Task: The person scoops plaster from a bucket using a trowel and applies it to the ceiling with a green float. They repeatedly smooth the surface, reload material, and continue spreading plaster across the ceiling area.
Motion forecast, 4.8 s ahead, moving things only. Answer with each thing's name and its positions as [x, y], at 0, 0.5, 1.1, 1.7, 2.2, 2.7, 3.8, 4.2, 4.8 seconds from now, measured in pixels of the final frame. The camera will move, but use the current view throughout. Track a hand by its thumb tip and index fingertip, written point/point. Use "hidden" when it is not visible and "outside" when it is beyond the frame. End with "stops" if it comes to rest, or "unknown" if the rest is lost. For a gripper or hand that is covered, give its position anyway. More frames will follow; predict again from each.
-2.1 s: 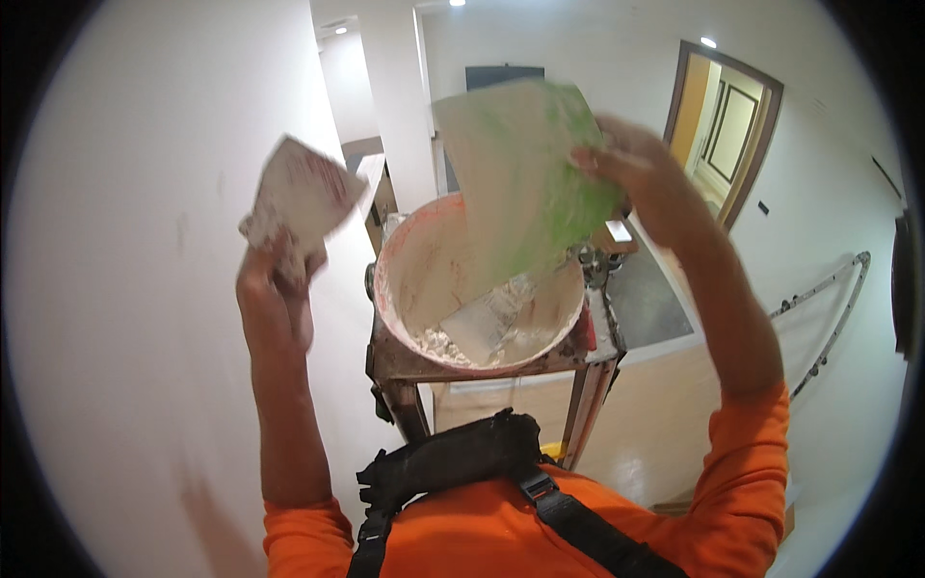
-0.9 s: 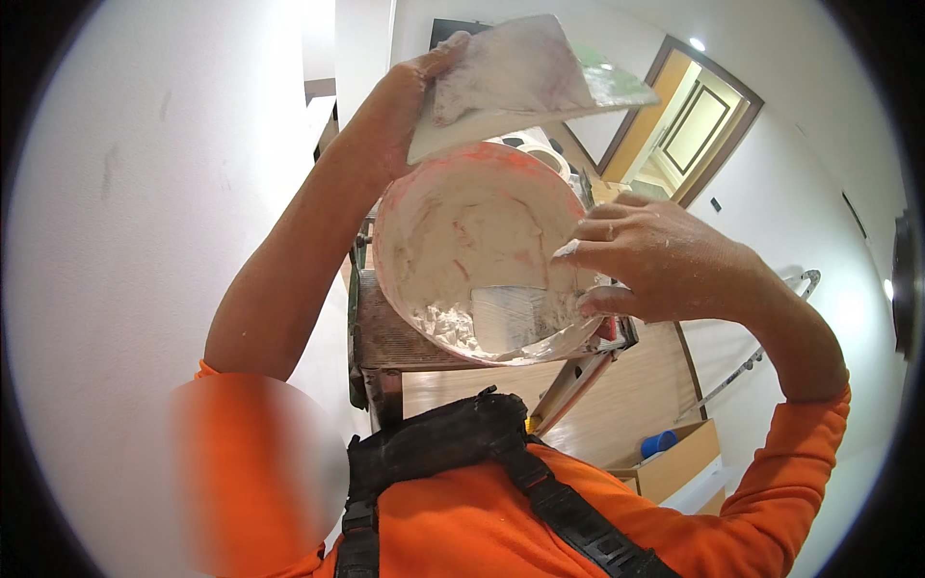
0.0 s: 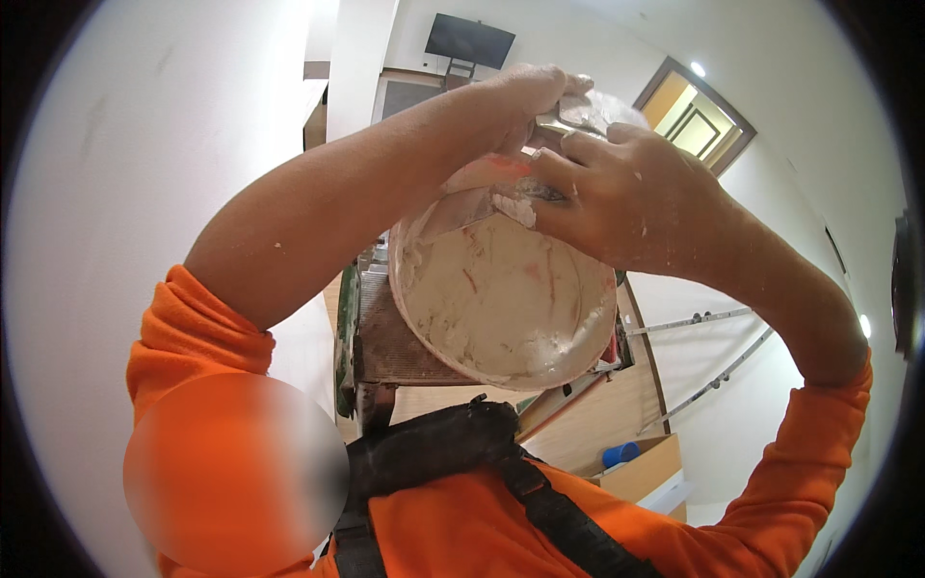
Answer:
green plastic float: [575, 130] [553, 143] [596, 80] [547, 46] [523, 29] [480, 11] [550, 63] [578, 128] [568, 105]
small purple plaster-covered scraper: [596, 111] [580, 111] [565, 52] [501, 12] [461, 17] [423, 10] [497, 45] [548, 86] [527, 76]
metal putty knife with handle: [499, 202] [556, 182] [564, 240] [546, 340] [546, 340] [546, 340] [546, 340] [603, 258] [523, 288]
left hand: [585, 84]/[588, 110] [578, 85]/[577, 104] [519, 23]/[530, 42] outside/[472, 6] outside/[438, 15] outside/[402, 9] [461, 12]/[484, 33] [513, 49]/[526, 72] [485, 44]/[500, 61]
right hand: [572, 213]/[553, 202] [602, 205]/[591, 200] [636, 251]/[601, 234] [516, 183]/[533, 178] [565, 105]/[567, 111] [598, 77]/[589, 83] [634, 211]/[623, 186] [592, 295]/[578, 257] [512, 293]/[506, 247]

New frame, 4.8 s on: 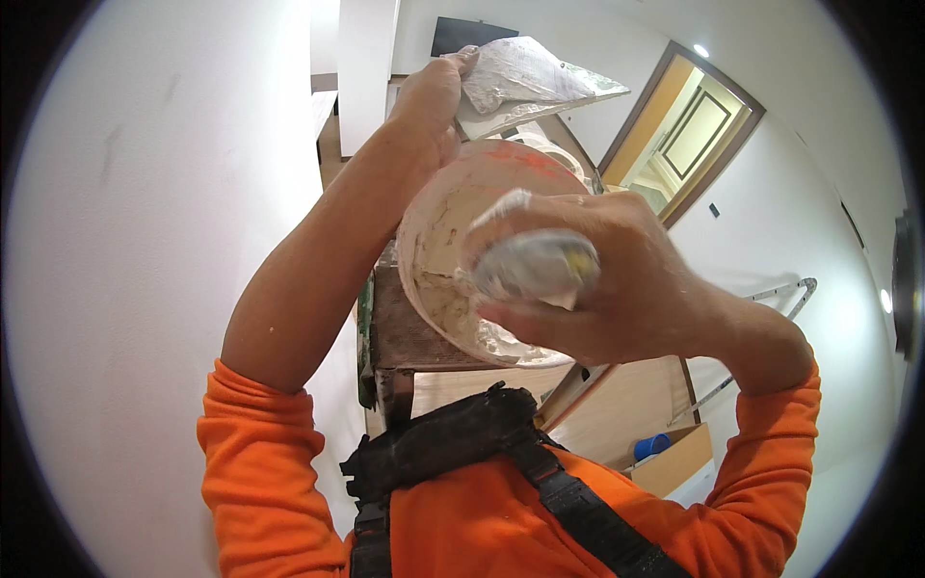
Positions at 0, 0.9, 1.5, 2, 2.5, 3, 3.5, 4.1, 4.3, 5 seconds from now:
green plastic float: [556, 98] [540, 136] [544, 121] [545, 83] [509, 79] [495, 92] [504, 109] [447, 101] [516, 90] [478, 132]
small purple plaster-covered scraper: [513, 75] [501, 99] [498, 99] [482, 73] [455, 57] [460, 48] [485, 66] [394, 72] [461, 53] outside
metal putty knife with handle: [513, 272] [598, 237] [586, 247] [730, 107] [696, 136] [705, 148] [635, 190] [571, 313] [582, 321] [582, 321]
left hand: [469, 51]/[487, 64] [462, 73]/[469, 87] [459, 70]/[468, 83] [439, 51]/[463, 60] [382, 41]/[410, 47] [397, 37]/[423, 53] [423, 60]/[450, 71] [345, 80]/[374, 77] [407, 62]/[436, 59] outside
right hand: [502, 277]/[492, 236] [605, 254]/[581, 216] [590, 246]/[590, 212] [757, 168]/[761, 128] [738, 181]/[725, 148] [690, 214]/[721, 195] [615, 280]/[636, 264] [603, 304]/[565, 286] [625, 158]/[600, 135] [575, 145]/[533, 108]

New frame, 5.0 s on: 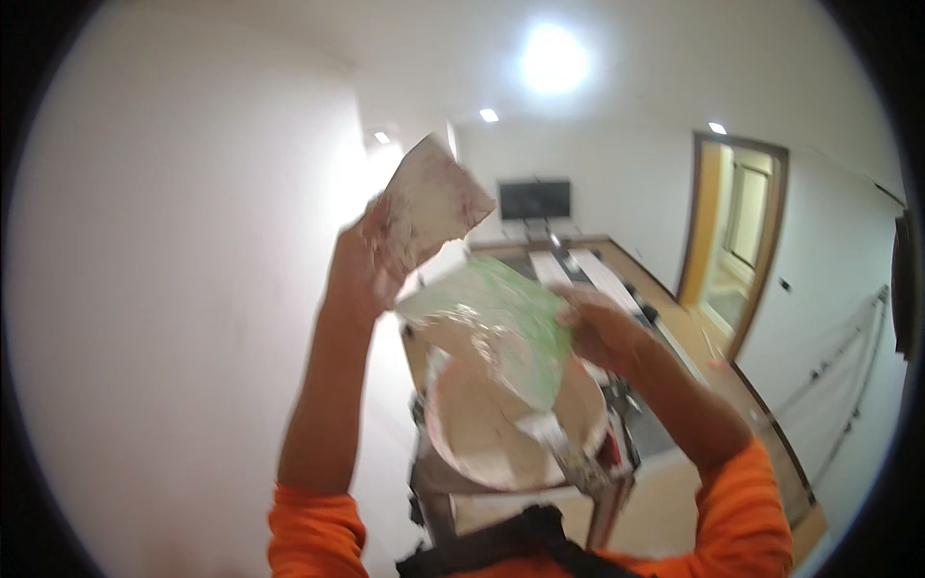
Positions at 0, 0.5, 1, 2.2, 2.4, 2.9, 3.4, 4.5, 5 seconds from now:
green plastic float: [494, 321] [516, 272] [337, 26] outside outside outside outside hidden hidden
small purple plaster-covered scraper: [431, 202] [224, 409] [103, 533] [99, 522] [96, 517] [95, 507] [97, 513] hidden hidden
left hand: [388, 206]/[409, 200] [187, 459]/[199, 446] unknown
right hand: [564, 316]/[537, 292] [551, 292]/[522, 267] [328, 59]/[335, 57] [246, 26]/outside outside outside outside unknown

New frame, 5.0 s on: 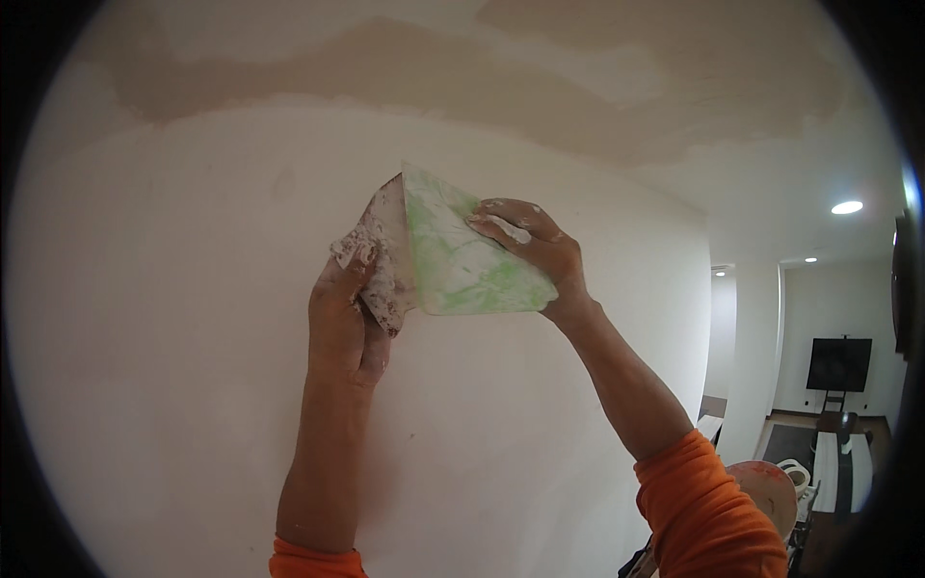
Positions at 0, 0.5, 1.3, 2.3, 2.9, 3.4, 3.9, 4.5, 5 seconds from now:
green plastic float: [462, 253] [569, 171] [661, 58] [609, 148] [755, 103] [767, 114] [729, 81] [670, 111] [772, 148]
small purple plaster-covered scraper: [382, 253] [358, 162] [425, 252] [400, 271] [411, 271] [410, 270] [420, 264] [412, 269] [413, 274]
left hand: [367, 253]/[381, 230] [318, 204]/[313, 169] [386, 270]/[393, 247] [363, 286]/[366, 264] [369, 284]/[376, 266] [371, 281]/[378, 261] [374, 278]/[382, 257] [372, 279]/[377, 263] [373, 285]/[379, 268]
right hand: [488, 258]/[480, 217] [574, 208]/[568, 191] [626, 100]/[664, 87] [596, 163]/[630, 131] [710, 131]/[742, 109] [737, 150]/[760, 121] [696, 124]/[727, 96] [686, 161]/[701, 122] [755, 168]/[782, 150]

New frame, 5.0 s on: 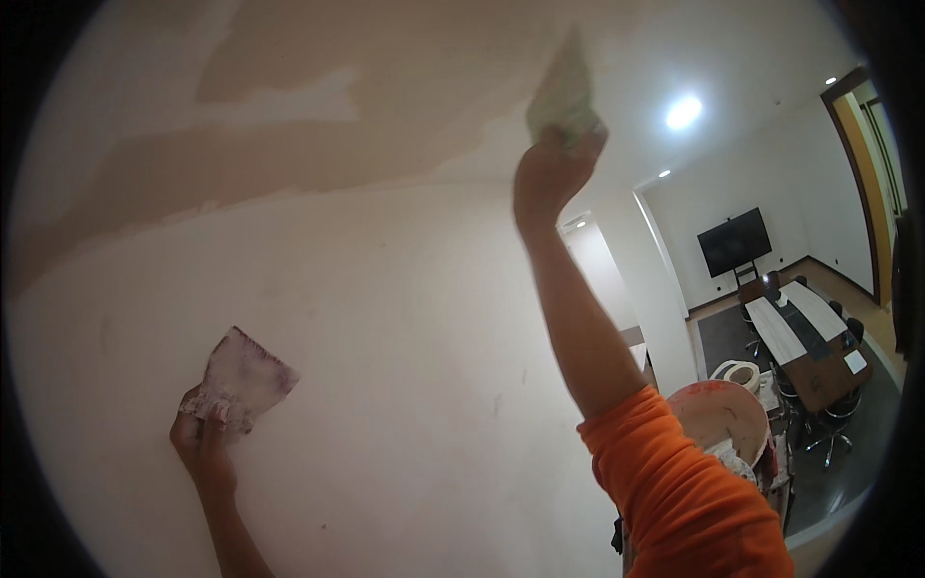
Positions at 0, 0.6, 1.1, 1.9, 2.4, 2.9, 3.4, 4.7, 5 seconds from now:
green plastic float: [564, 94] [621, 47] [568, 121] [513, 86] [425, 153] [476, 163] [467, 174] [471, 169] [455, 140]
right hand: [550, 124]/[576, 92] [589, 85]/[610, 59] [559, 140]/[570, 132] [516, 124]/[524, 89] [453, 199]/[454, 150] [486, 186]/[489, 151] [476, 195]/[478, 158] [470, 171]/[470, 170] [423, 167]/[440, 159]

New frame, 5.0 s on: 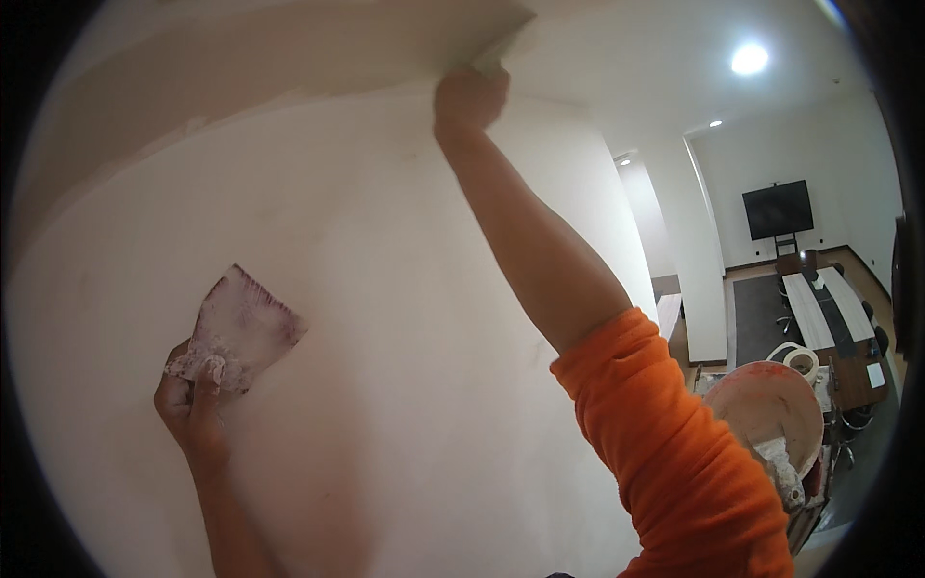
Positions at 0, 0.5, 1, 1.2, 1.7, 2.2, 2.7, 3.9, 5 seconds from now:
green plastic float: [496, 43] [486, 99] [447, 57] [513, 85] [528, 100] [452, 111] [480, 103] [455, 77] [618, 17]
small purple plaster-covered scraper: [241, 329] [239, 332] [241, 327] [244, 332] [245, 334] [232, 335] [232, 337] [220, 346] [234, 340]
left hand: [207, 367]/[204, 342] [201, 366]/[199, 343] [202, 364]/[200, 341] [203, 366]/[201, 344] [205, 371]/[202, 348] [195, 373]/[193, 350] [192, 370]/[192, 349] [188, 376]/[188, 358] [197, 370]/[199, 350]
right hand: [457, 72]/[478, 65] [478, 113]/[483, 112] [488, 48]/[482, 48] [526, 72]/[519, 72] [520, 99]/[522, 98] [453, 116]/[452, 109] [512, 91]/[508, 88] [449, 97]/[450, 97] [594, 48]/[603, 45]

